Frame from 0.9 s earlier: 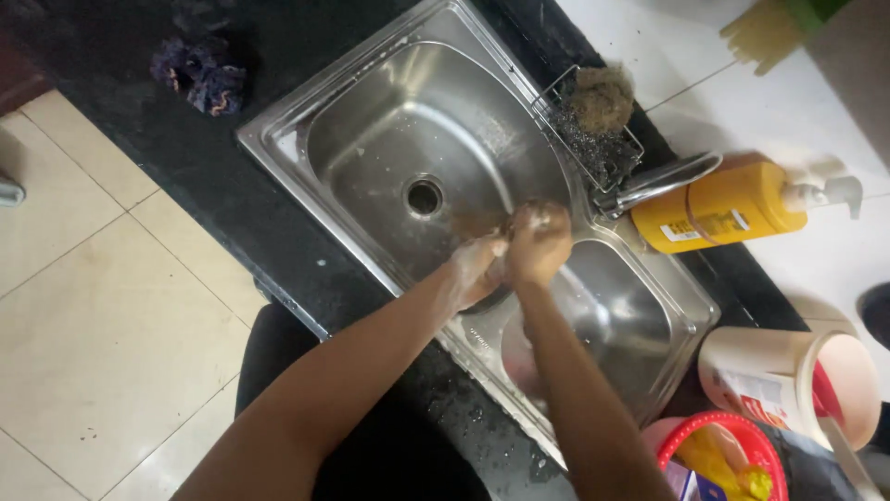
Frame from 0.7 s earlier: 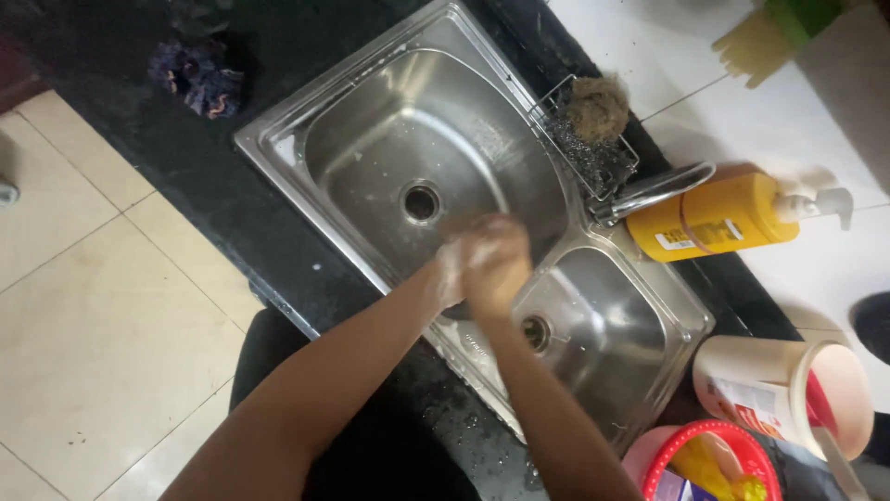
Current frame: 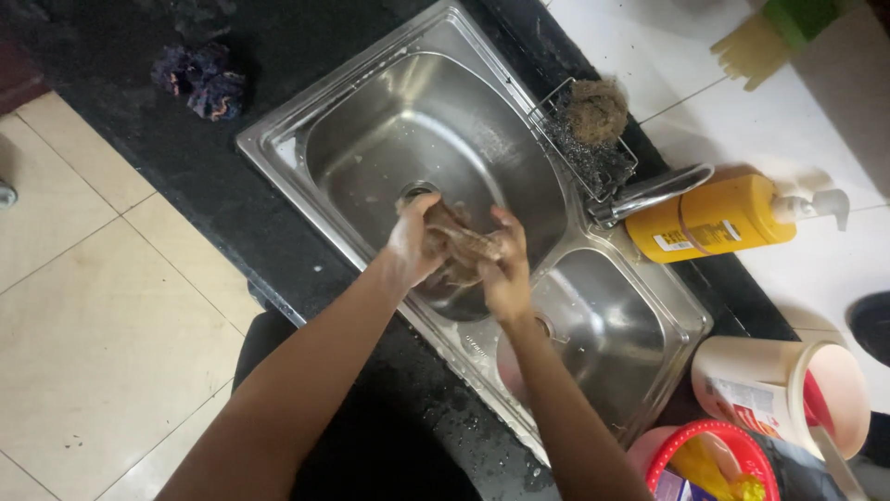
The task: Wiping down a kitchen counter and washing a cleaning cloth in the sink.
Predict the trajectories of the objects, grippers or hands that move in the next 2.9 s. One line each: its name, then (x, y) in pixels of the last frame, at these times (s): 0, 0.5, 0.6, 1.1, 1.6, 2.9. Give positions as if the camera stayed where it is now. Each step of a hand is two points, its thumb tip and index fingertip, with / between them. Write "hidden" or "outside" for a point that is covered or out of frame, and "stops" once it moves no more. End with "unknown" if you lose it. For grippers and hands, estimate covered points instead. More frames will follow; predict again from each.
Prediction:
brown soapy cleaning cloth: (458, 248) (473, 250) (471, 244) (476, 264) (457, 248) (143, 166)
left hand: (432, 195)/(454, 200) (475, 242)/(493, 238) (480, 249)/(496, 249) (502, 220)/(517, 228) (438, 169)/(470, 190) outside
right hand: (480, 261)/(480, 228) (492, 218)/(488, 221) (490, 224)/(487, 220) (525, 203)/(516, 209) (495, 222)/(482, 217) (373, 120)/(305, 101)

